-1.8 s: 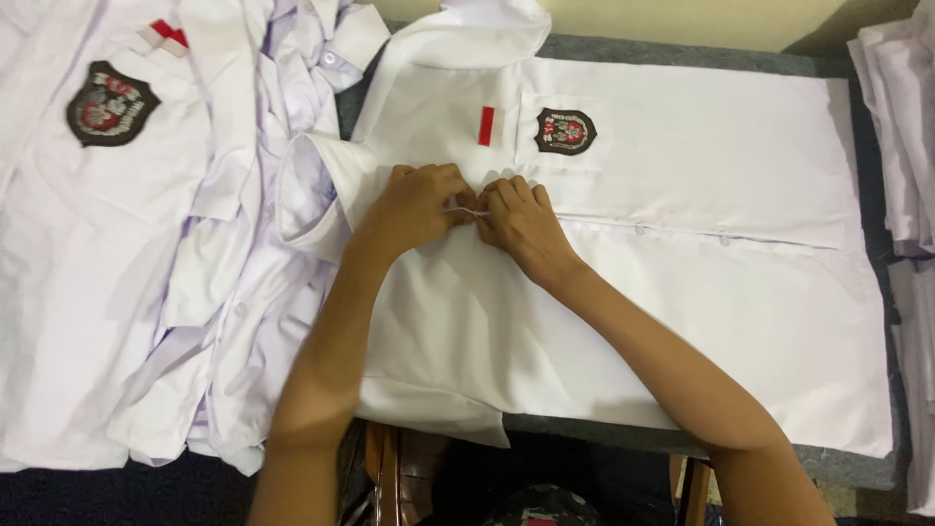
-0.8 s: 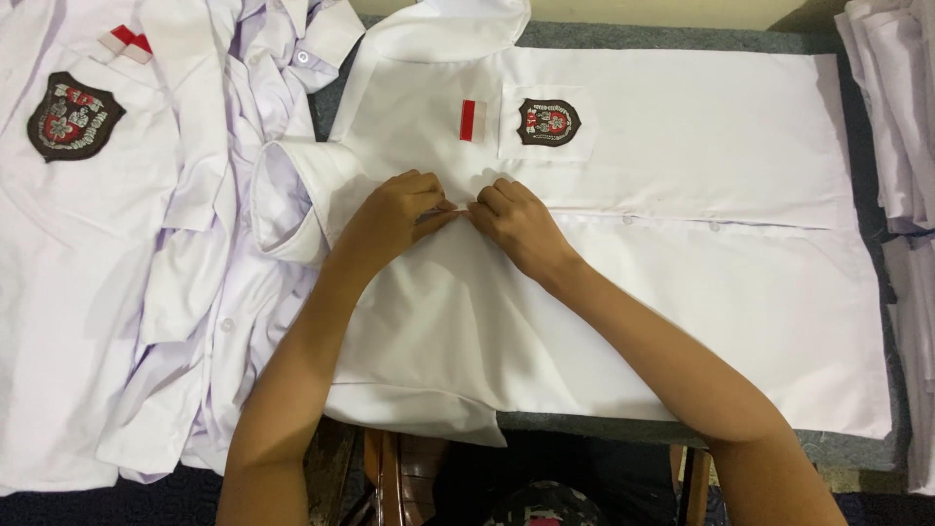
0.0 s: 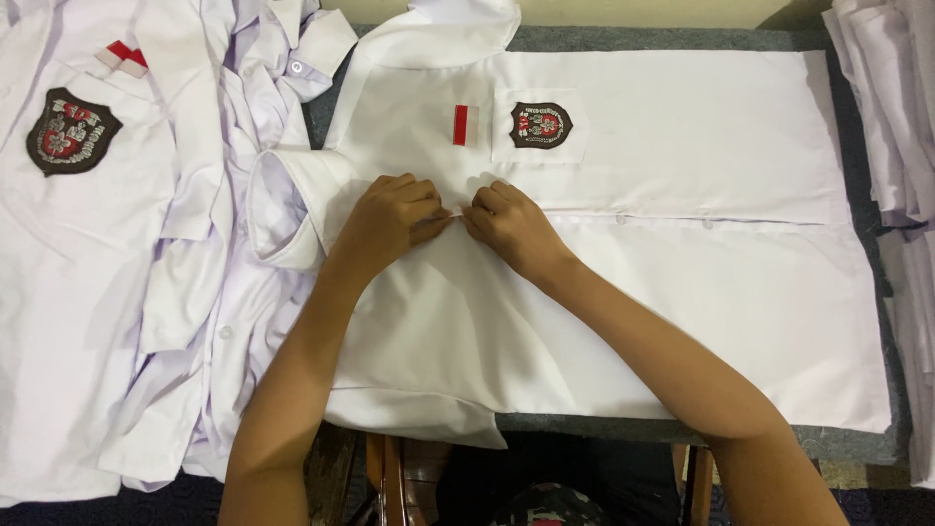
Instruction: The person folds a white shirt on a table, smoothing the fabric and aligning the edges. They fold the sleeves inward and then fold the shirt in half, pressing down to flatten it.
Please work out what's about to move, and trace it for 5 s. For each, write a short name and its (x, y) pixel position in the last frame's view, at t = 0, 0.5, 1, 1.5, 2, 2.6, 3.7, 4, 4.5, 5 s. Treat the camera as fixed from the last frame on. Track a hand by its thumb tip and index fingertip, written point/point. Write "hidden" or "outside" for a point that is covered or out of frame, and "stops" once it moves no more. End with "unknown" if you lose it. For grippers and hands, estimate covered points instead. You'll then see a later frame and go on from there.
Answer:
left hand: (447, 221)/(437, 218) (446, 222)/(433, 222) (446, 221)/(432, 219) (447, 220)/(442, 212) (428, 226)/(431, 223) (441, 214)/(444, 172) (527, 211)/(524, 209) (531, 201)/(528, 209) (535, 192)/(532, 203) (533, 189)/(531, 201)
right hand: (466, 214)/(478, 221) (462, 214)/(467, 218) (473, 212)/(465, 215) (468, 210)/(463, 212) (493, 229)/(490, 226) (507, 241)/(494, 197) (560, 208)/(564, 204) (563, 203)/(564, 201) (547, 208)/(559, 204) (539, 222)/(547, 213)

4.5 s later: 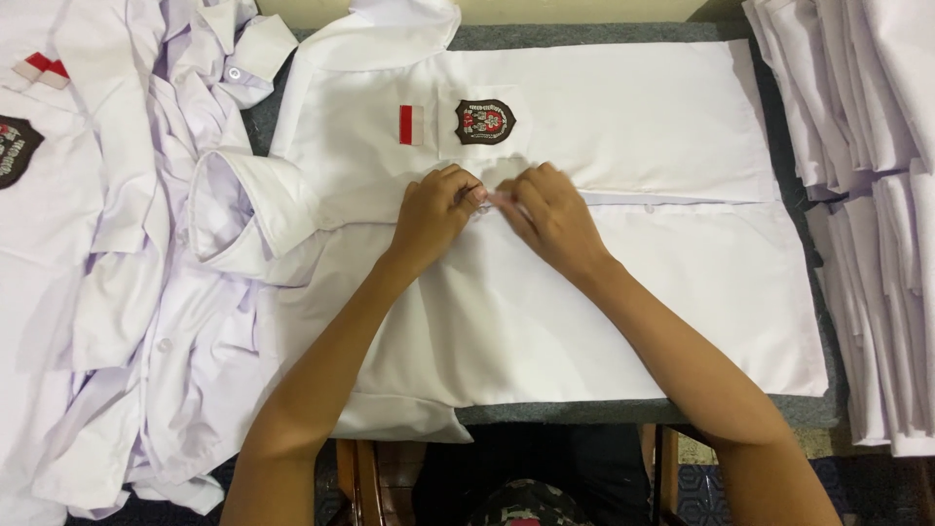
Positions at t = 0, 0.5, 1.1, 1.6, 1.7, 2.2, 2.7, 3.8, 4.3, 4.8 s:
left hand: (482, 187)/(481, 199) (480, 185)/(481, 197) (482, 186)/(477, 200) (484, 191)/(478, 200) (482, 191)/(478, 200) (483, 211)/(479, 200) (479, 204)/(475, 199) (478, 206)/(466, 209) stops

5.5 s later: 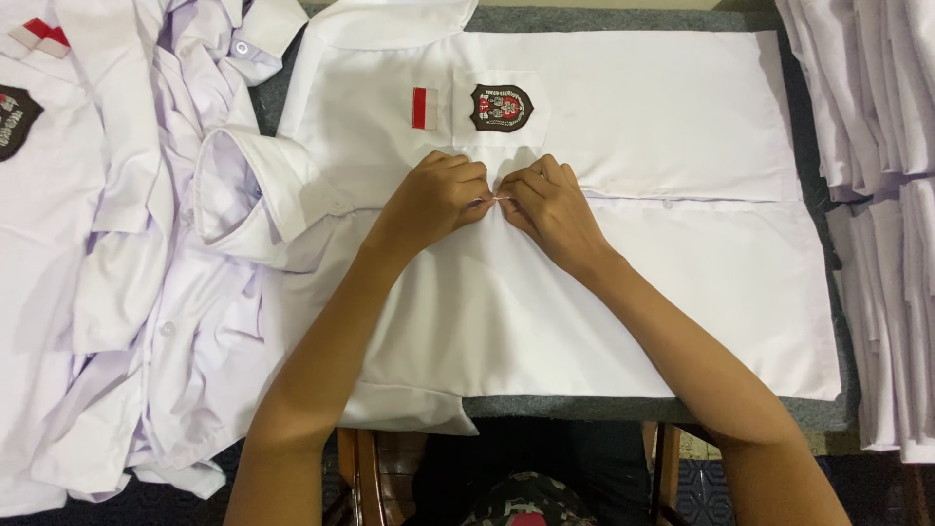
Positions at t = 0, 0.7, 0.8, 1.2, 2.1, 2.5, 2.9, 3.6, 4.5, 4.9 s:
left hand: (488, 197)/(479, 202) (489, 198)/(486, 196) (490, 199)/(486, 196) (488, 194)/(480, 198) (487, 199)/(480, 198) (489, 203)/(483, 198) (483, 203)/(479, 200) (487, 213)/(492, 155) (486, 207)/(489, 150) (567, 208)/(566, 189)
right hand: (502, 199)/(505, 198) (504, 192)/(517, 202) (507, 191)/(519, 203) (504, 194)/(515, 191) (504, 192)/(511, 197) (508, 203)/(510, 200) (526, 213)/(516, 202) (606, 213)/(596, 179) (750, 187)/(762, 194) (612, 205)/(612, 186)

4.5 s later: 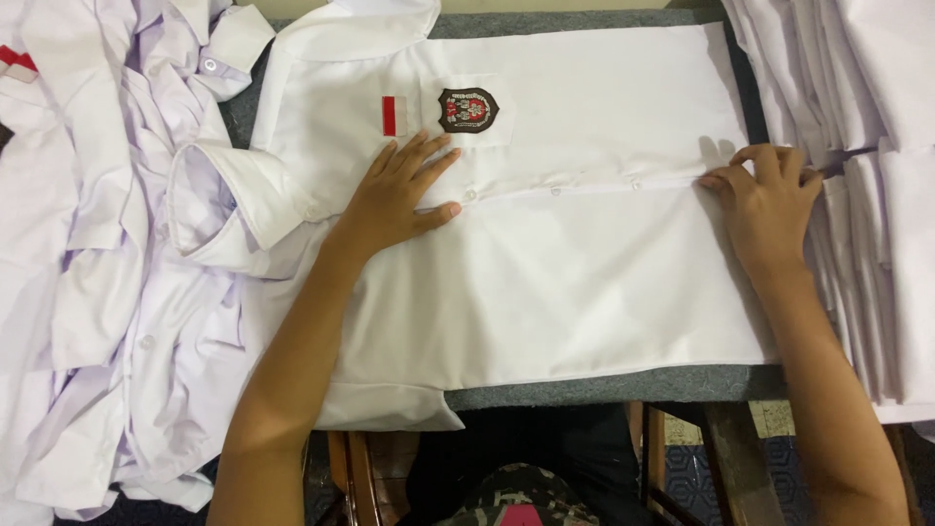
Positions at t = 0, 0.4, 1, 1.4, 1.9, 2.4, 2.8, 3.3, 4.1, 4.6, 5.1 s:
left hand: (455, 206)/(454, 151) (534, 203)/(531, 185) (547, 181)/(543, 180) (541, 180)/(543, 185) (546, 182)/(544, 185) (545, 181)/(544, 182) (544, 182)/(543, 184) (544, 184)/(544, 186) (544, 186)/(542, 183) (534, 200)/(538, 188) (546, 192)/(543, 196)
right hand: (705, 173)/(718, 179) (575, 197)/(574, 178) (568, 170)/(572, 169) (558, 194)/(568, 190) (557, 202)/(562, 193) (555, 200)/(562, 193) (556, 195)/(562, 191) (555, 193)/(561, 192) (554, 197)/(559, 185) (555, 196)/(558, 183) (552, 197)/(552, 186)

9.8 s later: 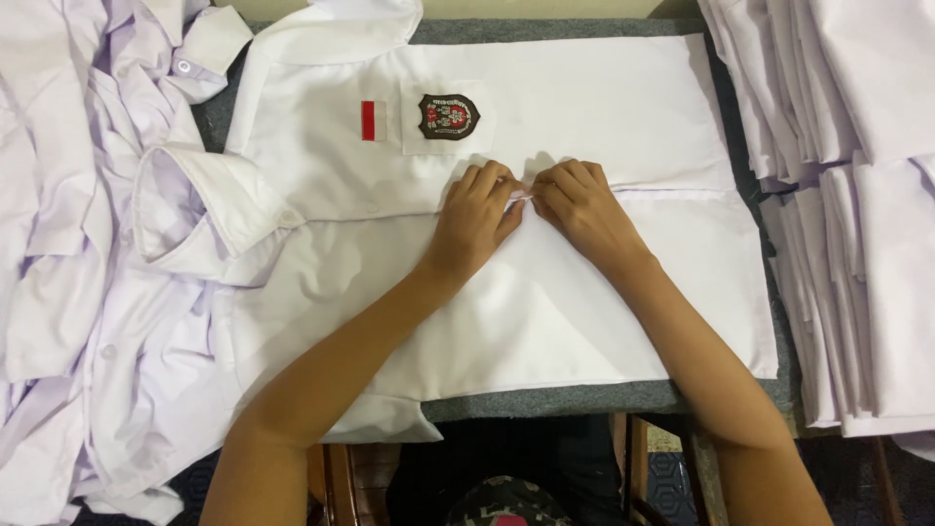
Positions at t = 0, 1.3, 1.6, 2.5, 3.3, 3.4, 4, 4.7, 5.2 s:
right hand: (535, 197)/(540, 197) (565, 208)/(560, 189) (538, 203)/(542, 193) (547, 208)/(544, 206) (546, 217)/(545, 213) (548, 215)/(546, 213) (630, 201)/(617, 189) (724, 196)/(751, 188) (742, 183)/(749, 190)

